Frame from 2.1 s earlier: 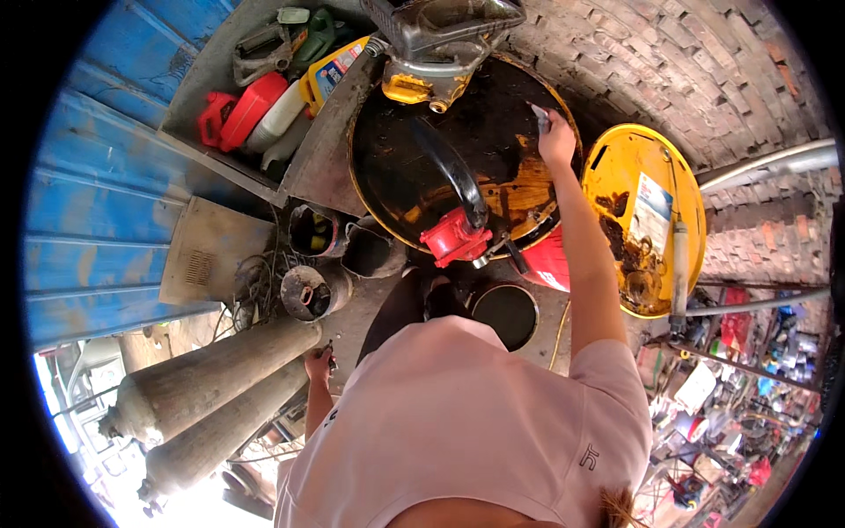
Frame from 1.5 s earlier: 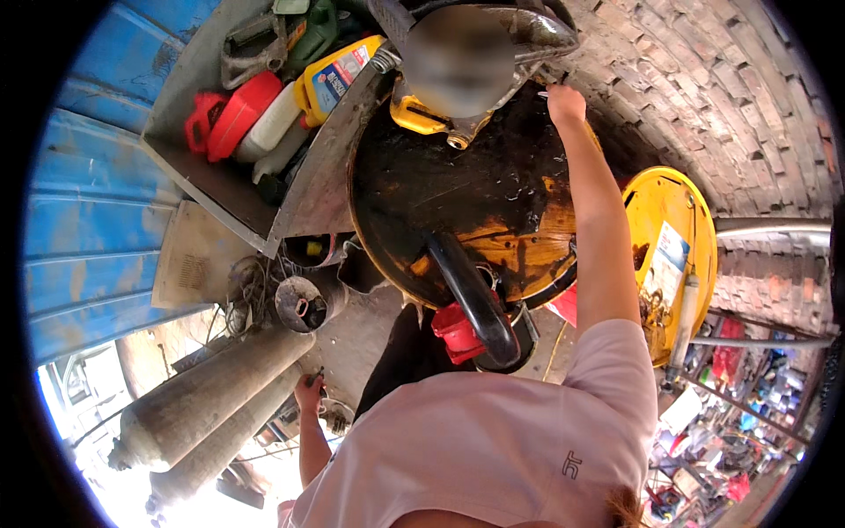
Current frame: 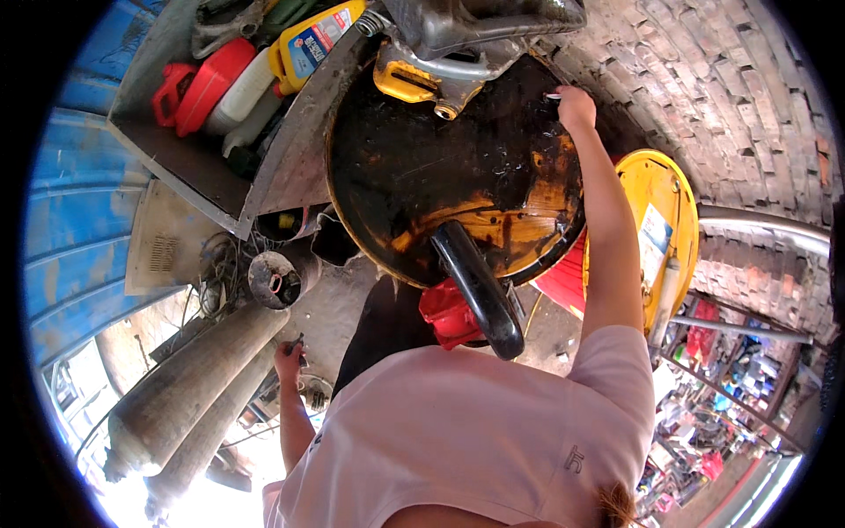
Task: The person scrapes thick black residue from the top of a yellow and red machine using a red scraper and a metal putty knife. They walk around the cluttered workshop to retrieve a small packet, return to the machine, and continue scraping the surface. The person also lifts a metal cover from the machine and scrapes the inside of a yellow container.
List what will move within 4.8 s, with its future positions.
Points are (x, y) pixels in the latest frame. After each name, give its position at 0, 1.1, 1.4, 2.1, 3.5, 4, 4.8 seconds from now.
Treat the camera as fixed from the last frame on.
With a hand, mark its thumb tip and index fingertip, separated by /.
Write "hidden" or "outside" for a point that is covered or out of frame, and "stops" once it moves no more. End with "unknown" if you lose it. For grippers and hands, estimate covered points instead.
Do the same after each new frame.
shiny flat metal scraper: (553, 98) (505, 140) (533, 134) (485, 141) (499, 197) (537, 173) (545, 201)
crumpled blue-gray scrap: (298, 348) (304, 342) (301, 335) (303, 347) (286, 332) stops
left hand: (298, 345)/(296, 346) (305, 338)/(302, 340) (302, 333)/(299, 334) (303, 342)/(300, 343) (288, 325)/(285, 322) stops
right hand: (566, 101)/(558, 92) (528, 133)/(517, 127) (548, 135)/(541, 130) (503, 134)/(496, 130) (506, 213)/(495, 203) (548, 189)/(538, 175) (555, 219)/(545, 204)

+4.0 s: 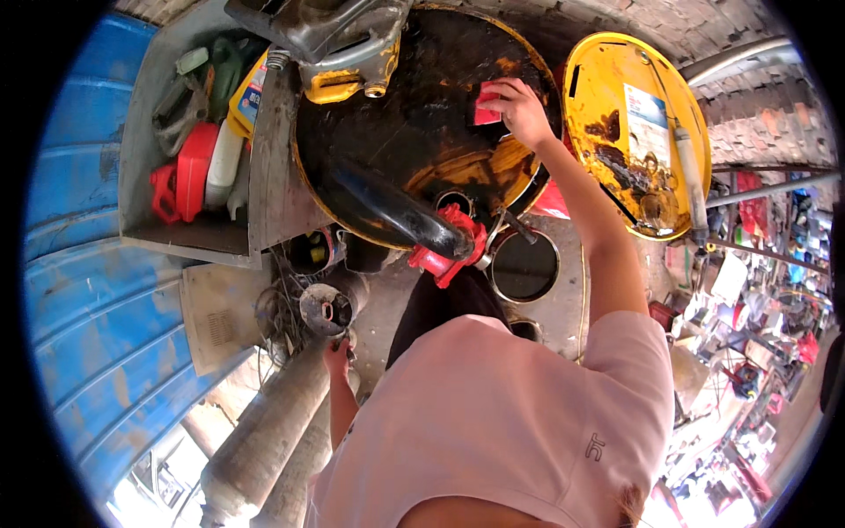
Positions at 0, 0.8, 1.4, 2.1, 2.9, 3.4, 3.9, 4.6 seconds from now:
shiny flat metal scraper: (487, 103) (508, 124) (516, 109) (547, 125) (549, 109) (545, 97) (550, 96) (574, 167)
crumpled blue-gray scrap: (345, 346) (345, 346) (352, 349) (354, 349) (359, 348) (370, 346) (370, 360) (347, 392)
left hand: (347, 339)/(346, 342) (345, 338)/(344, 338) (351, 342)/(350, 344) (353, 341)/(352, 344) (359, 343)/(357, 343) (368, 338)/(366, 340) (368, 355)/(369, 357) (343, 387)/(348, 388)
right hand: (506, 112)/(489, 104) (527, 136)/(507, 126) (533, 119)/(517, 110) (562, 134)/(546, 128) (562, 113)/(550, 111) (551, 105)/(553, 98) (552, 108)/(551, 109) (574, 181)/(568, 182)

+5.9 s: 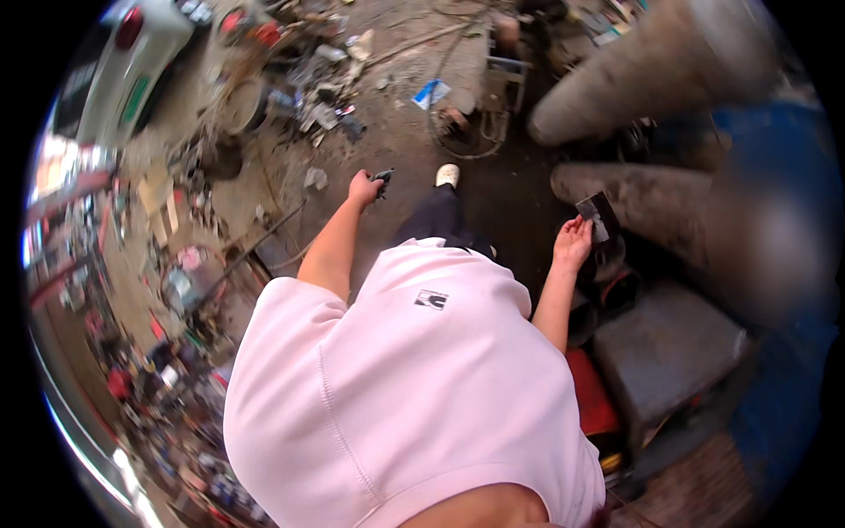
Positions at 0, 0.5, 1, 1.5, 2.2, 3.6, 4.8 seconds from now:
shiny flat metal scraper: (597, 215) (533, 65) (412, 22) (315, 58) (302, 88) (277, 96) (285, 8)
crumpled blue-gray scrap: (382, 181) (355, 211) (344, 239) (280, 169) (292, 146) (284, 107) (288, 13)
left hand: (380, 182)/(371, 179) (355, 214)/(350, 217) (341, 241)/(342, 244) (274, 173)/(279, 174) (288, 156)/(289, 152) (272, 107)/(275, 110) (277, 12)/(279, 14)
right hand: (591, 221)/(588, 217) (535, 74)/(530, 71) (415, 33)/(414, 34) (319, 62)/(322, 61) (302, 87)/(303, 86) (401, 33)/(400, 37) outside

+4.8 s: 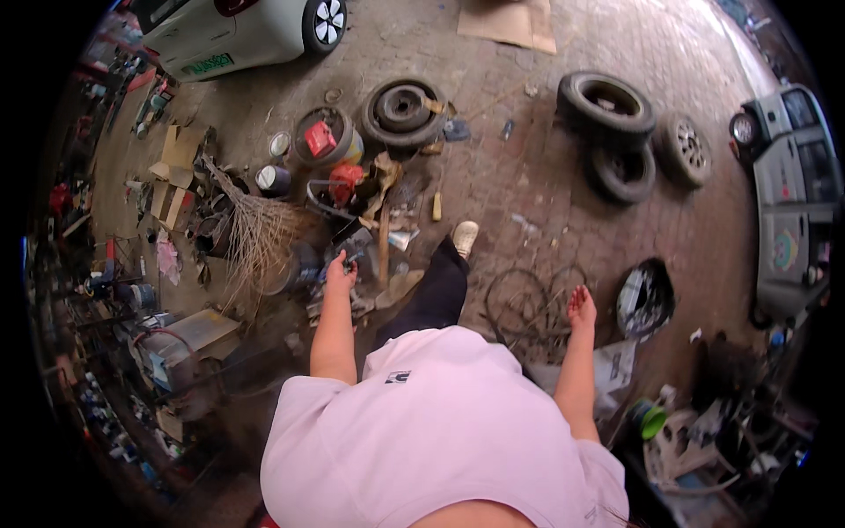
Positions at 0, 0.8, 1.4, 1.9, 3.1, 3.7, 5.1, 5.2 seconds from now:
shiny flat metal scraper: (354, 248) (436, 77) outside outside outside outside outside outside
crumpled blue-gray scrap: (351, 264) (436, 88) (530, 4) outside outside outside outside outside
left hand: (342, 249)/(344, 251) (425, 78)/(423, 84) outside outside outside outside outside outside
right hand: (585, 288)/(582, 284) (621, 221)/(619, 219) (656, 101)/(653, 100) (623, 124)/(622, 121) (674, 38)/(672, 38) outside outside outside

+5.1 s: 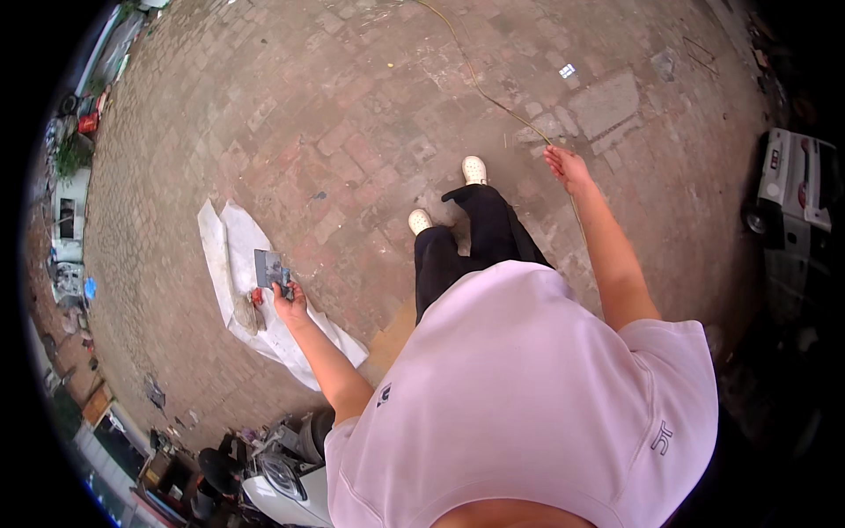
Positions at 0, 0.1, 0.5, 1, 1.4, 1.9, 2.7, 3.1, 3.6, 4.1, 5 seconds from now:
shiny flat metal scraper: (268, 268) (265, 229) (325, 72) (465, 2) (496, 27) (555, 12) (740, 185) (745, 309) (720, 397) (699, 442) (677, 468)
crumpled blue-gray scrap: (283, 280) (278, 245) (332, 89) (465, 14) (496, 37) (549, 20) (733, 181) (742, 303) (720, 392) (699, 439) (676, 467)
small silvery flat packet: (566, 70) (566, 70) (566, 70) (566, 70) (566, 75) (588, 244) (604, 354) (622, 375) (611, 407) (625, 465) (607, 502)
left hand: (271, 281)/(276, 278) (266, 244)/(271, 242) (322, 80)/(326, 81) (462, 6)/(463, 8) (492, 28)/(493, 31) (548, 10)/(546, 14) (739, 177)/(735, 180) (747, 303)/(744, 303) (724, 391)/(723, 390) (702, 439)/(703, 437) (679, 467)/(679, 466)
right hand: (556, 148)/(550, 149) (586, 176)/(580, 175) (603, 167)/(600, 167) (561, 90)/(565, 95) (557, 84)/(562, 91) (572, 258)/(566, 260) (586, 343)/(590, 340) (609, 365)/(611, 363) (605, 397)/(606, 396) (616, 460)/(617, 458) (600, 498)/(600, 497)

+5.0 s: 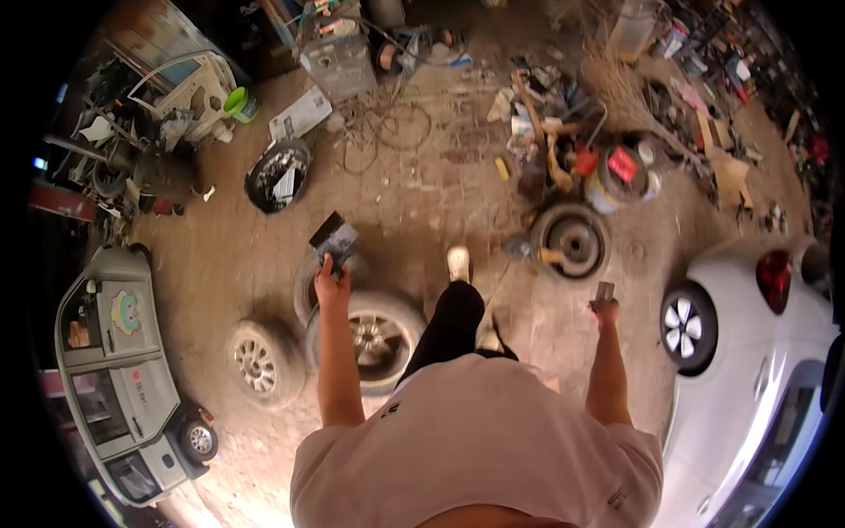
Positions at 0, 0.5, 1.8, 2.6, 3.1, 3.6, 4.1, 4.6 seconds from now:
shiny flat metal scraper: (334, 236) (354, 79) outside outside stops
crumpled blue-gray scrap: (339, 259) (354, 93) outside outside stops
small silvery flat packet: (603, 293) (575, 212) hidden outside outside outside outside outside
left hand: (328, 253)/(327, 253) (347, 90)/(343, 93) outside outside stops
right hand: (601, 299)/(599, 302) (571, 219)/(574, 223) (548, 23)/(554, 27) outside outside outside outside outside

